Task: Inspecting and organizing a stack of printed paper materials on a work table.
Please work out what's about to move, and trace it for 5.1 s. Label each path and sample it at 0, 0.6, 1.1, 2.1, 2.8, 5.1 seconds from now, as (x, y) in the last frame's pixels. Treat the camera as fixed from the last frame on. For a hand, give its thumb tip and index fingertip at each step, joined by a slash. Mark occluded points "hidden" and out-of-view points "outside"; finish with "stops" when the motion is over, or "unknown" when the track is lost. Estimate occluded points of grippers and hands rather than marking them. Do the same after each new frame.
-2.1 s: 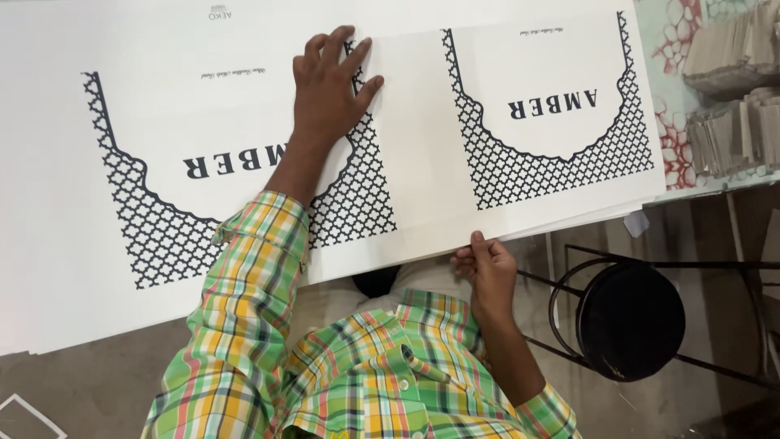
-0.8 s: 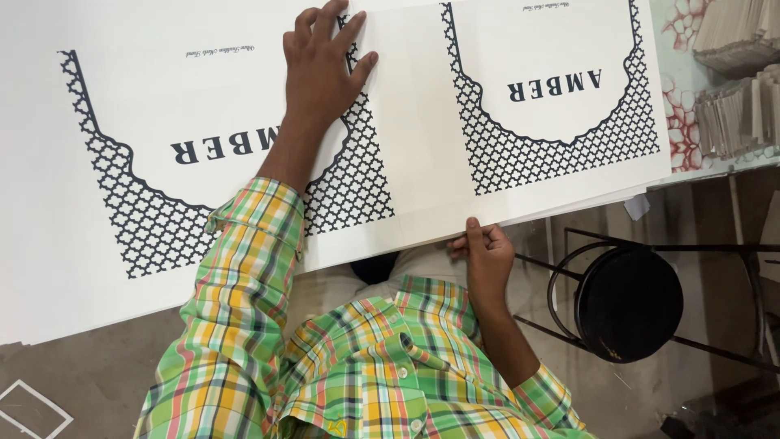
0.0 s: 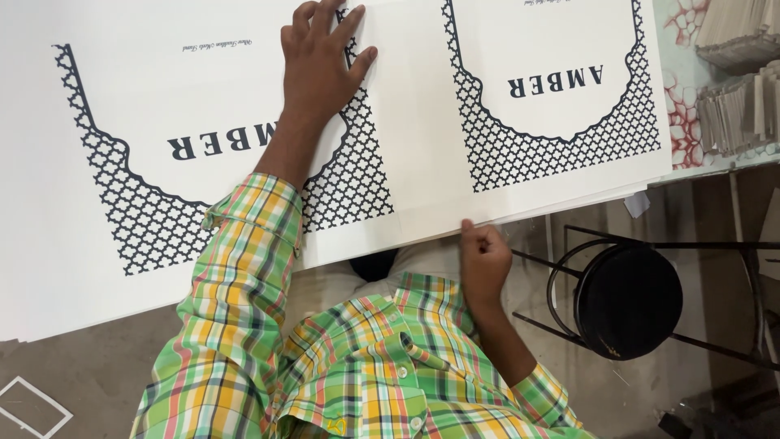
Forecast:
left hand: (372, 55)/(358, 10) (368, 54)/(357, 7) (368, 54)/(357, 8) (375, 38)/outside (388, 192)/(364, 133) unknown
right hand: (469, 222)/(468, 245) (395, 239)/(399, 208) (398, 236)/(399, 207) (394, 240)/(396, 208) (420, 218)/(402, 200) (385, 179)/(388, 150)

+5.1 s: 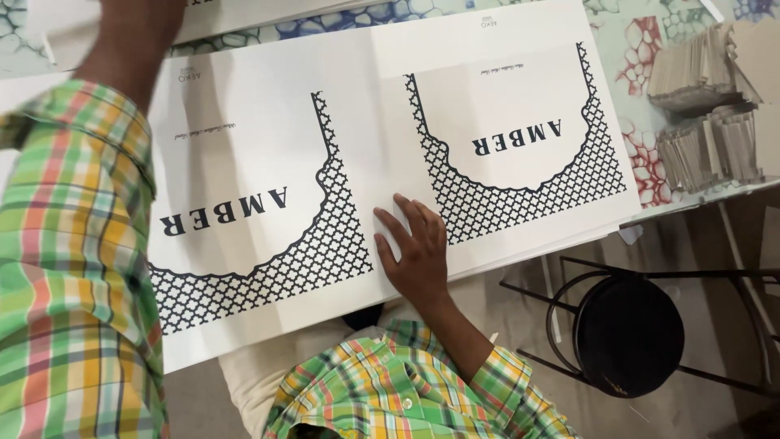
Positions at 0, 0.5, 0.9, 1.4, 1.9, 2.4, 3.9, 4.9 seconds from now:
white AMBER printed sheet: hidden hidden hidden (327, 178) (256, 218) (238, 215) stops
right hand: (380, 237)/(380, 212) (377, 234)/(377, 210) (378, 237)/(378, 214) (471, 207)/(456, 190) (394, 194)/(415, 153) (379, 190)/(397, 155) (365, 229)/(353, 200) (382, 169)/(380, 142)

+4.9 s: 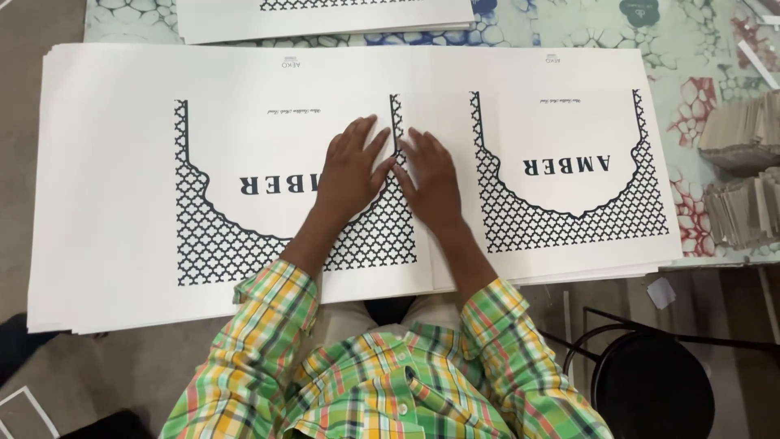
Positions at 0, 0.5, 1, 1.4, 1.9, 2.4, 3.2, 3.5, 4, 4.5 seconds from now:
right hand: (400, 166)/(401, 140) (397, 171)/(411, 131) (394, 173)/(406, 134) (400, 170)/(407, 140) (403, 168)/(408, 141) (397, 168)/(401, 136) (417, 164)/(414, 138) (421, 165)/(416, 139) (422, 162)/(415, 138) (416, 166)/(419, 135)

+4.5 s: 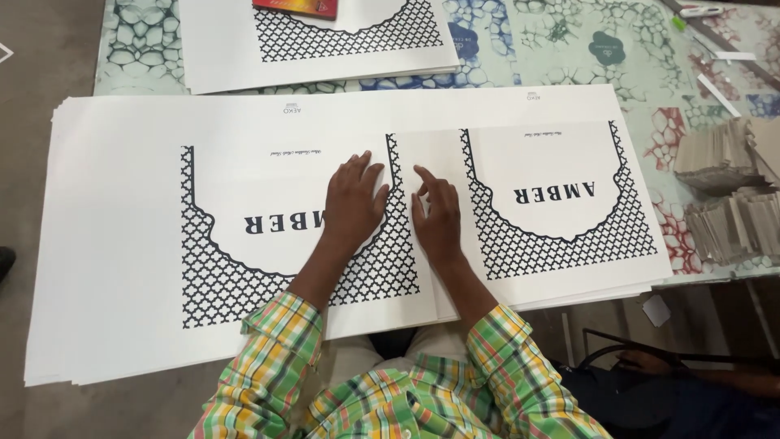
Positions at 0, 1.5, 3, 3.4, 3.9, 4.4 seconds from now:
white AMBER printed sheet: hidden hidden (532, 195) (519, 196) (513, 201) (517, 203)
left hand: (387, 187)/(380, 165) (361, 148)/(364, 152) (381, 169)/(381, 143) (380, 170)/(382, 145) (378, 173)/(385, 147) (386, 174)/(388, 151)
right hand: (414, 198)/(417, 169) (374, 43)/(376, 17) (538, 301)/(527, 295) (531, 302)/(519, 296) (528, 303)/(519, 298) (531, 304)/(528, 297)

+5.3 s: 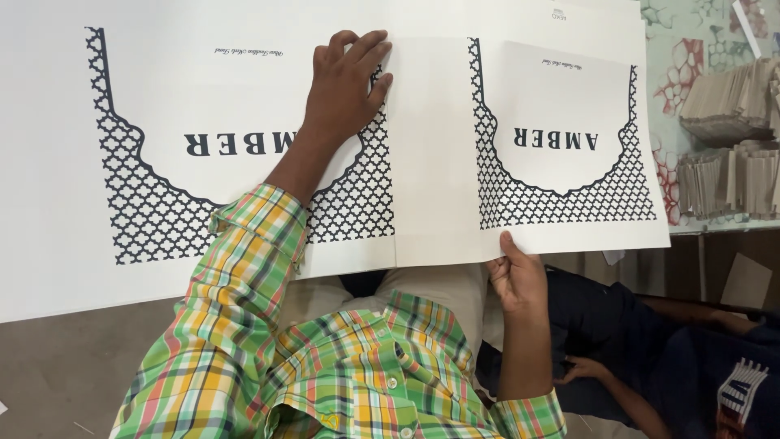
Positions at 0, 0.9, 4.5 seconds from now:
right hand: (505, 235)/(506, 226) (509, 232)/(506, 228) (398, 257)/(404, 229)

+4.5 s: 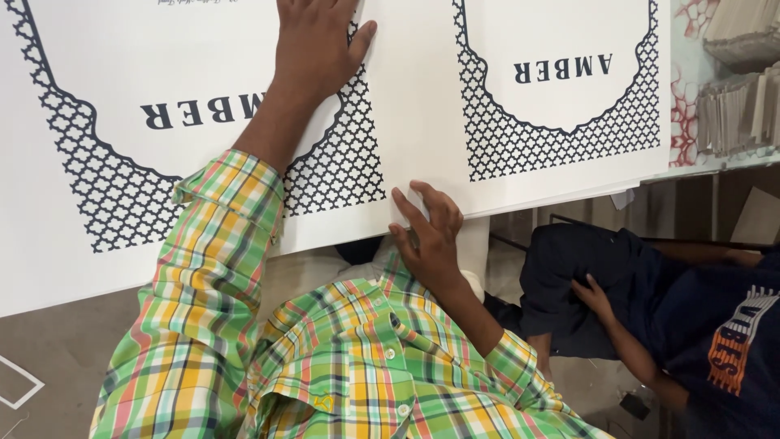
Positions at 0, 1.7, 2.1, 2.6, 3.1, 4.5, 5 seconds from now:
left hand: (369, 28)/outside (399, 173)/(370, 95) (362, 140)/(348, 84) unknown
right hand: (392, 226)/(396, 195) (403, 217)/(407, 175) (404, 179)/(403, 173) (408, 184)/(407, 178) (407, 182)/(407, 174) (405, 178)/(403, 170) (413, 185)/(414, 181)

